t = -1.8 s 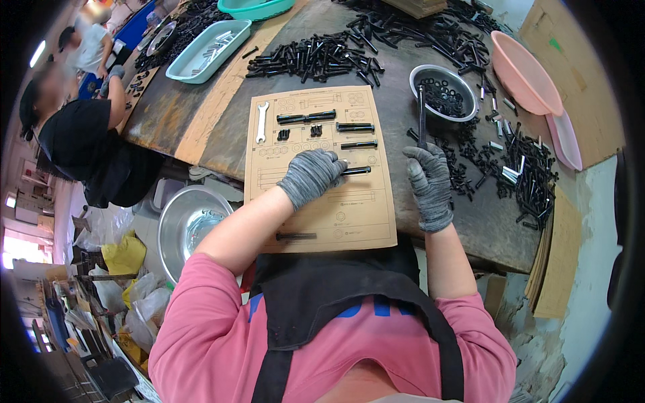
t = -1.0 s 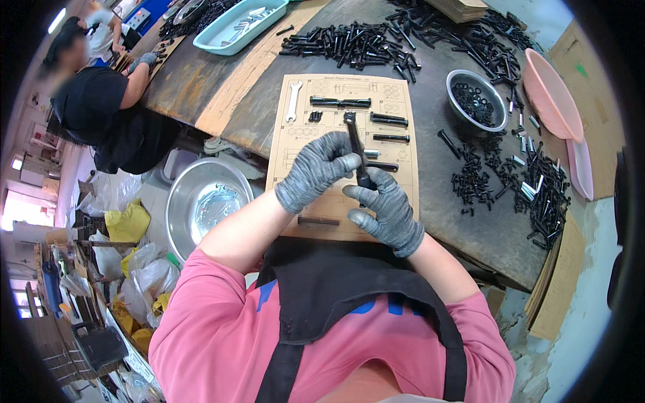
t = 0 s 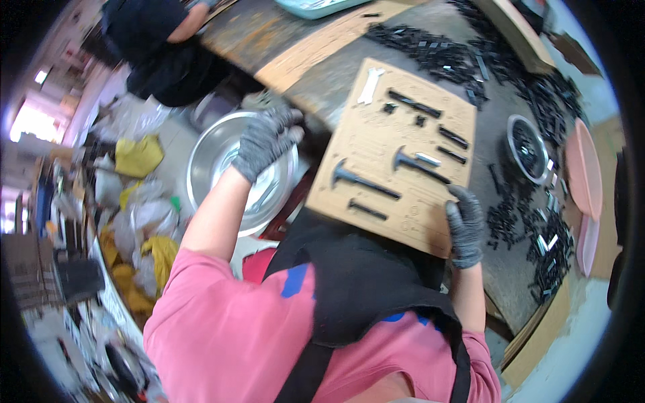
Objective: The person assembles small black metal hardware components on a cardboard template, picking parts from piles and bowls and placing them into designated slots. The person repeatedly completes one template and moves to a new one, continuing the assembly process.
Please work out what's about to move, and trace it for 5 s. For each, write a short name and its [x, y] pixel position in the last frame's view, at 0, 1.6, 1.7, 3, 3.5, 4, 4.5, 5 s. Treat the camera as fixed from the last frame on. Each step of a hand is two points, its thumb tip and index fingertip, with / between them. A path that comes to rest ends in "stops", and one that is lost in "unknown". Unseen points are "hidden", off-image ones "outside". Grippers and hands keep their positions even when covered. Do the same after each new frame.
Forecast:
bunch of black washers: hidden hidden hidden [408, 62] [404, 72] [404, 81] [403, 78] [403, 75]
left hand: [297, 139]/[294, 118] [259, 180]/[255, 180] [258, 179]/[254, 179] [403, 77]/[406, 72] [395, 80]/[388, 79] [387, 79]/[382, 78] [386, 82]/[384, 78] [384, 84]/[393, 85]
right hand: [448, 206]/[450, 192] [525, 158]/[522, 156] [526, 160]/[523, 157] [407, 77]/[398, 75] [405, 82]/[404, 86] [412, 82]/[408, 80] [419, 71]/[415, 71] [403, 90]/[404, 87]

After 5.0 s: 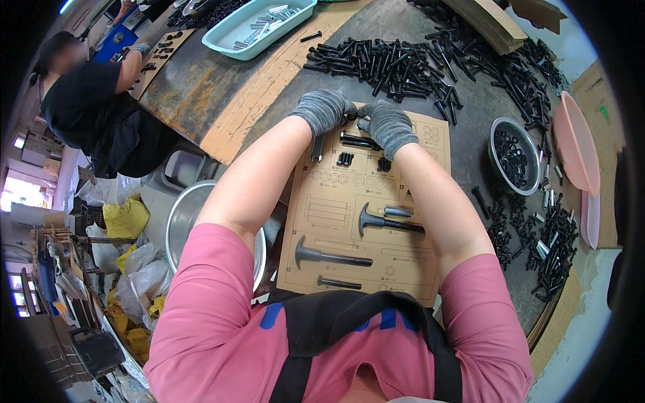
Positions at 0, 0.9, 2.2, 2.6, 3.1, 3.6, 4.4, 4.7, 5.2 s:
printed cardboard template with hardware: [365, 197] [365, 197] [367, 199] [343, 191] [265, 153] [227, 134] [217, 129] stops
bunch of black washers: [353, 117] [233, 74] stops
left hand: [339, 120]/[349, 118] [350, 99]/[348, 89] [285, 268]/[286, 264] [250, 247]/[255, 240] [206, 213]/[215, 204] [178, 189]/[185, 184] [234, 108]/[223, 101] [236, 108]/[226, 102] [227, 100]/[215, 92]
right hand: [362, 122]/[363, 116] [381, 93]/[375, 91] [443, 239]/[440, 218] [426, 237]/[417, 218] [334, 197]/[320, 178] [273, 180]/[259, 165] [330, 232]/[316, 221] [373, 237]/[363, 224] [405, 208]/[391, 196]

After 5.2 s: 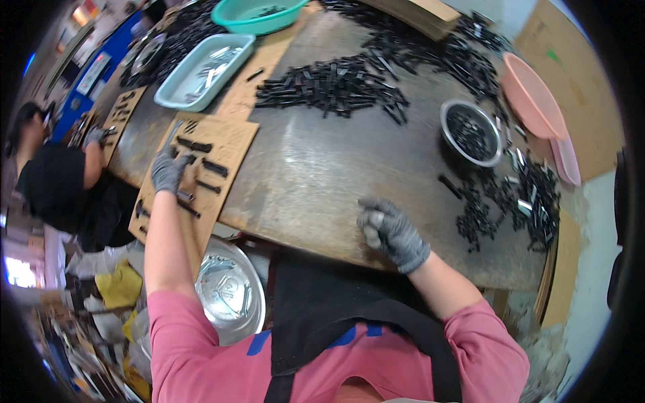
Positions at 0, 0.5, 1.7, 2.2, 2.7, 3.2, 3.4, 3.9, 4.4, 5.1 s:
thick stack of printed cardboard templates: hidden [555, 276] [550, 269] [555, 272] [580, 283] [564, 177] [485, 138] [304, 177] [95, 378] [397, 156]
thin stack of printed cardboard templates: [559, 267] [559, 267] [561, 272] [565, 274] [588, 284] [575, 173] [490, 117] [344, 120] [321, 131] [388, 141]
left hand: [191, 154]/[178, 148] [339, 223]/[335, 201] [349, 228]/[349, 212] [348, 225]/[349, 212] [348, 226]/[349, 210] [444, 250]/[431, 198] [415, 211]/[407, 175] [263, 203]/[275, 181] [232, 235]/[218, 155] [290, 244]/[251, 178]
right hand: [378, 214]/[363, 207] [462, 187]/[436, 172] [545, 314]/[533, 311] [548, 307]/[541, 305] [559, 315]/[556, 312] [548, 280]/[556, 272] [517, 248]/[516, 224] [433, 237]/[420, 213] [520, 170]/[502, 142] [484, 176]/[474, 160]

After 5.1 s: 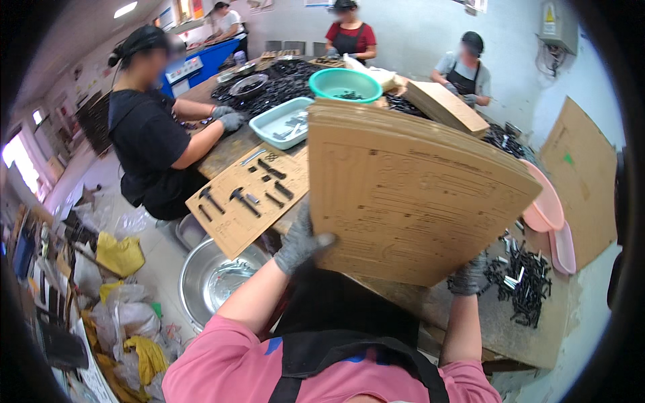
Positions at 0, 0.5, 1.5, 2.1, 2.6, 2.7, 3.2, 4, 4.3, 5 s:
thick stack of printed cardboard templates: [408, 186] [403, 191] [399, 162] [386, 198] [357, 256] [360, 255] [364, 249] [356, 255] [362, 248] [332, 236]
thin stack of printed cardboard templates: [408, 201] [411, 213] [408, 240] [548, 200] [572, 280] [569, 275] [565, 249] [470, 215] [530, 302] [512, 381]
left hand: [334, 238]/[322, 194] [329, 234]/[312, 206] [325, 263]/[316, 228] [318, 252]/[316, 231] [314, 267]/[315, 272] [315, 264]/[315, 269] [315, 276]/[321, 271] [313, 274]/[314, 267] [300, 266]/[301, 259] [270, 242]/[268, 240]
right hand: [474, 245]/[469, 235] [472, 242]/[463, 230] [469, 235]/[462, 221] [548, 268]/[547, 259] [557, 320]/[554, 313] [557, 321]/[552, 312] [551, 300]/[542, 286] [505, 269]/[500, 256] [532, 352]/[528, 341] outside

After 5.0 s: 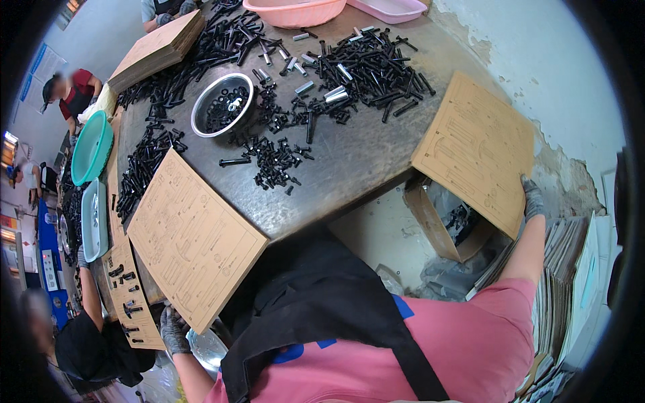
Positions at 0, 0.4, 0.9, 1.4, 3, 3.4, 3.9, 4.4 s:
bunch of black washers: hidden hidden hidden hidden [139, 226] [143, 211] [148, 215] [143, 216]
thin stack of printed cardboard templates: [479, 151] [462, 130] [451, 123] [456, 118] [396, 126] stops
left hand: [167, 309]/[169, 306] [167, 311]/[166, 310] [163, 303]/[163, 302] [165, 315]/[163, 313] [150, 219]/[152, 218] [147, 207]/[148, 207] [151, 214]/[148, 208] [151, 215]/[150, 213]
right hand: [520, 174]/[517, 178] [510, 142]/[508, 146] [499, 133]/[498, 137] [505, 126]/[507, 125] [148, 217]/[149, 215] [156, 206]/[154, 200] [159, 212]/[158, 207] [155, 209]/[156, 207]

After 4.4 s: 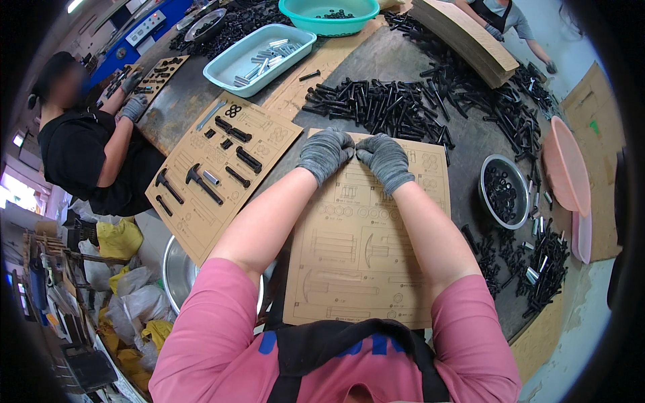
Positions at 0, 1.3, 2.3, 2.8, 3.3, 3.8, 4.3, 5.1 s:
pair of black bolts: hidden hidden [368, 142] [347, 159] [348, 166] [371, 185] [356, 175] [363, 173]
pair of black bolts: hidden hidden [374, 154] [374, 171] [408, 167] [402, 177] [403, 172] [389, 174]
left hand: [351, 152]/[347, 146] [329, 122]/[327, 106] [355, 150]/[361, 132] [343, 166]/[344, 156] [363, 161]/[359, 157] [366, 194]/[373, 176] [351, 180]/[354, 165] [352, 178]/[361, 162]
right hand: [359, 153]/[358, 149] [376, 176]/[373, 170] [364, 169]/[381, 124] [377, 179]/[376, 171] [410, 175]/[411, 165] [408, 176]/[408, 166] [407, 180]/[407, 162] [394, 182]/[391, 166]

